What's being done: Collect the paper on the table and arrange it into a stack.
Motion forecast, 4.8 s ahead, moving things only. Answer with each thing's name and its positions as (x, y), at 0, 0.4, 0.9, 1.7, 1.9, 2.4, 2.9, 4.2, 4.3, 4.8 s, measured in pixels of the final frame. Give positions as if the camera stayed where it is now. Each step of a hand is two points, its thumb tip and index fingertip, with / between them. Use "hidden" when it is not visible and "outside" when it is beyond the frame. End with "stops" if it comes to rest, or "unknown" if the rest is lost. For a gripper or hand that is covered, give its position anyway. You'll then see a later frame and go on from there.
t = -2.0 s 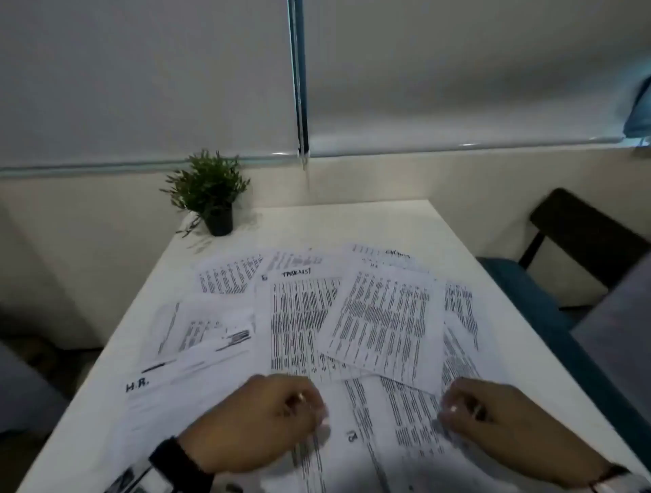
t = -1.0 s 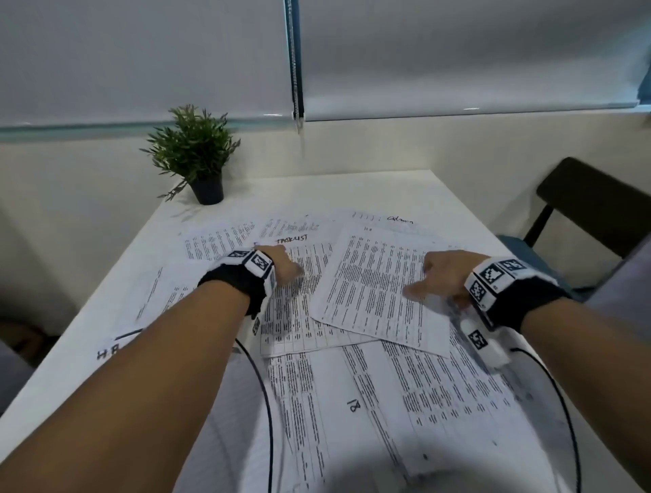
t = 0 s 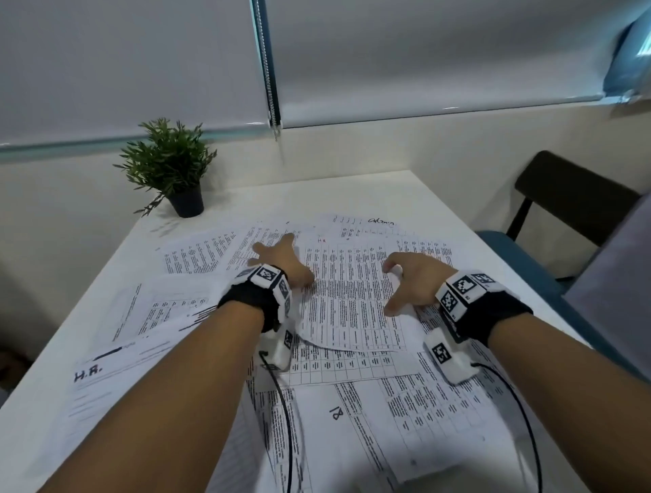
printed table sheets: (348, 293) (345, 293) (400, 240) (470, 359) (470, 359) (470, 359) (470, 359) hidden hidden hidden
form sheets marked H.R.: (137, 396) (137, 396) (137, 396) (137, 396) (137, 396) (171, 433) (192, 463) (458, 331) (478, 361) (462, 467)
printed sheets with purple stamp: hidden hidden hidden hidden hidden hidden hidden (222, 439) (222, 439) (217, 405)
left hand: (306, 279)/(289, 235) (310, 266)/(277, 209) (350, 273)/(325, 204) (207, 342)/(202, 327) (119, 387)/(86, 367) (120, 404)/(99, 369) (166, 388)/(147, 341) (304, 283)/(302, 271) (278, 305)/(287, 302) (204, 348)/(171, 350)
right hand: (388, 313)/(385, 271) (374, 295)/(393, 258) (455, 256)/(459, 243) (416, 358)/(430, 334) (271, 393)/(299, 352) (196, 426)/(227, 393) (230, 405)/(258, 364) (500, 309)/(518, 295) (521, 333)/(531, 309) (344, 341)/(360, 311)

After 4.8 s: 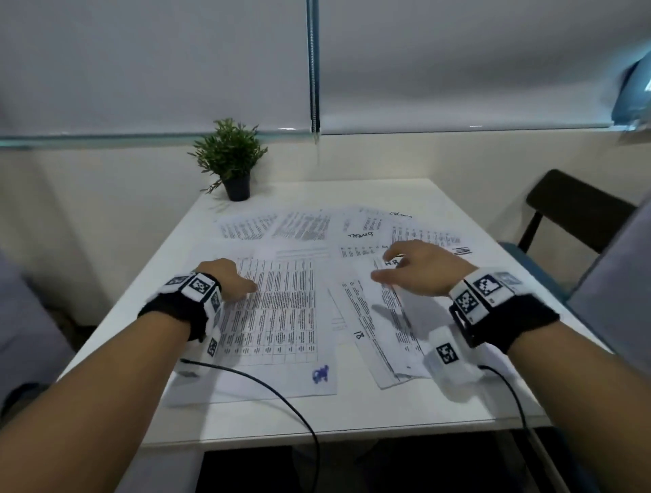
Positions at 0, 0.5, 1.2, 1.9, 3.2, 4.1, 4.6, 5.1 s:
printed sheets with purple stamp: (270, 320) (265, 315) (278, 307) (311, 156) (469, 288) (469, 288) (469, 288) hidden
printed text sheets: (221, 258) (221, 258) (221, 258) (221, 258) (243, 295) (222, 222) (266, 214) (428, 251)
left hand: (260, 282)/(232, 285) (252, 297)/(223, 255) (262, 276)/(253, 256) (291, 155)/(255, 63) (232, 301)/(186, 260) (234, 214)/(225, 176) (225, 228)/(225, 202) (382, 258)/(361, 228)
right hand: (371, 272)/(382, 260) (282, 338)/(296, 320) (287, 313)/(293, 291) (344, 207)/(360, 181) (299, 273)/(322, 267) (276, 228)/(302, 243) (309, 224)/(311, 220) (469, 243)/(474, 241)

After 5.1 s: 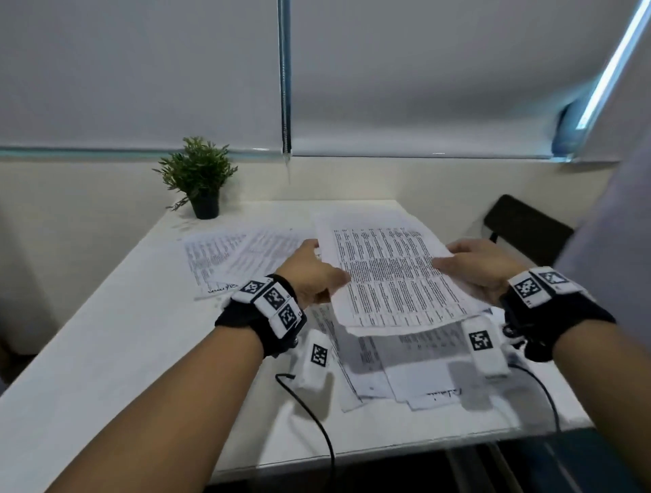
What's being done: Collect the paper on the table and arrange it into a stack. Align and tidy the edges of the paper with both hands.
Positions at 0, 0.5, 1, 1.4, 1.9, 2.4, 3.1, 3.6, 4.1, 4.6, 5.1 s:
printed text sheets: (392, 272) (436, 323) (436, 323) (436, 323) (436, 323) (436, 323) hidden hidden hidden hidden hidden
sheets marked TASK LIST: (244, 256) (244, 256) (248, 254) (251, 256) (232, 267) (229, 233) (314, 264) (430, 293) (426, 331) hidden hidden
stack of printed papers: hidden hidden hidden hidden hidden hidden hidden hidden (396, 320) (382, 320) (389, 325)
left hand: (348, 280)/(328, 249) (314, 283)/(314, 278) (228, 267)/(208, 268) (237, 284)/(217, 260) (190, 276)/(179, 246) (189, 242)/(198, 220) (273, 279)/(246, 214) (382, 300)/(386, 291) (332, 283)/(322, 270) (300, 249)/(281, 257) (337, 254)/(315, 247)
right hand: (430, 265)/(435, 262) (466, 311)/(489, 296) (316, 267)/(331, 265) (309, 306)/(326, 290) (321, 315)/(331, 295) (276, 254)/(296, 283) (335, 269)/(351, 261) (458, 276)/(474, 294) (451, 284)/(473, 286) (383, 278)/(404, 267) (389, 279)/(411, 261)

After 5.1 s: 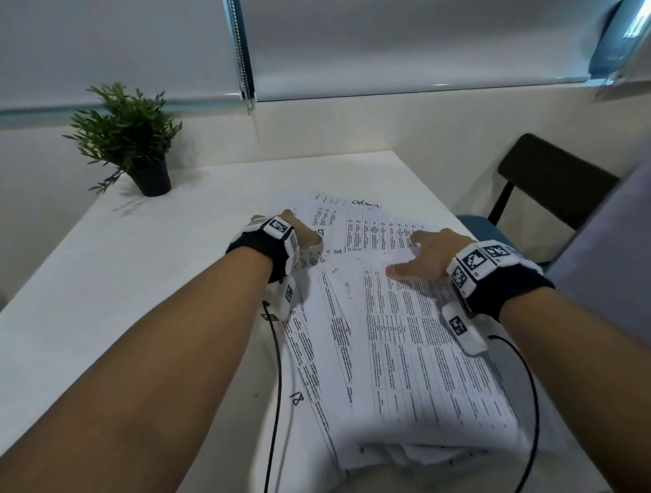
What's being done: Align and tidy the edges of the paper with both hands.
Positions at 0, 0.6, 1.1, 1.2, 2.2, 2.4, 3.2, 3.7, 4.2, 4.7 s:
stack of printed papers: (387, 320) (374, 321) (339, 316) (336, 309) (336, 282) (341, 284) (330, 265) (269, 157) (295, 243) (298, 245)
left hand: (316, 237)/(288, 228) (328, 247)/(283, 221) (303, 286)/(260, 249) (302, 281)/(271, 231) (316, 242)/(281, 209) (317, 252)/(279, 210) (285, 256)/(240, 170) (174, 137)/(122, 99) (227, 226)/(173, 173) (228, 197)/(201, 172)
right hand: (384, 270)/(413, 238) (390, 323)/(430, 283) (354, 283)/(390, 265) (349, 273)/(379, 255) (345, 254)/(368, 234) (354, 266)/(373, 235) (385, 265)/(420, 228) (339, 164)/(338, 151) (350, 232)/(368, 199) (340, 227)/(358, 193)

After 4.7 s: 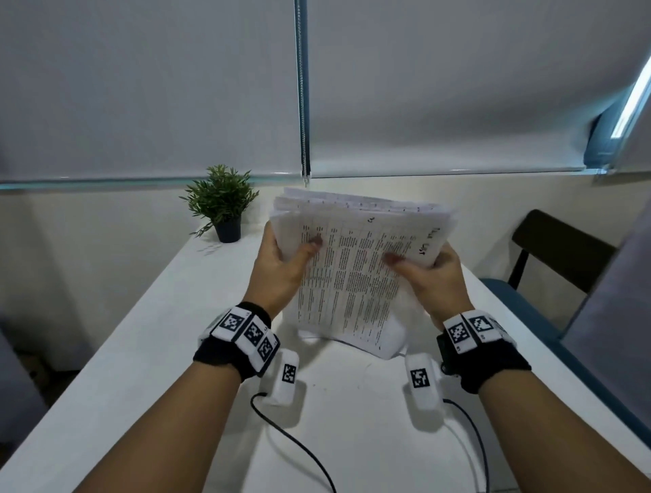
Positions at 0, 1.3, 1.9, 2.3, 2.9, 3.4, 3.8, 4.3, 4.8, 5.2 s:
stack of printed papers: (354, 272) (360, 272) (357, 263) (348, 278) (348, 266) (350, 311) (350, 304) (344, 240) (352, 250) (336, 248)
left hand: (322, 236)/(301, 222) (317, 240)/(305, 180) (309, 249)/(315, 239) (277, 288)/(277, 265) (278, 247)/(266, 236) (281, 290)/(249, 223) (273, 290)/(273, 255) (320, 300)/(307, 263) (284, 295)/(293, 255) (279, 248)/(264, 224)
right hand: (384, 261)/(396, 241) (397, 255)/(409, 228) (396, 228)/(414, 182) (420, 286)/(419, 264) (405, 252)/(413, 233) (412, 294)/(458, 234) (416, 296)/(409, 278) (381, 297)/(373, 285) (380, 271)/(383, 248) (378, 252)/(377, 238)

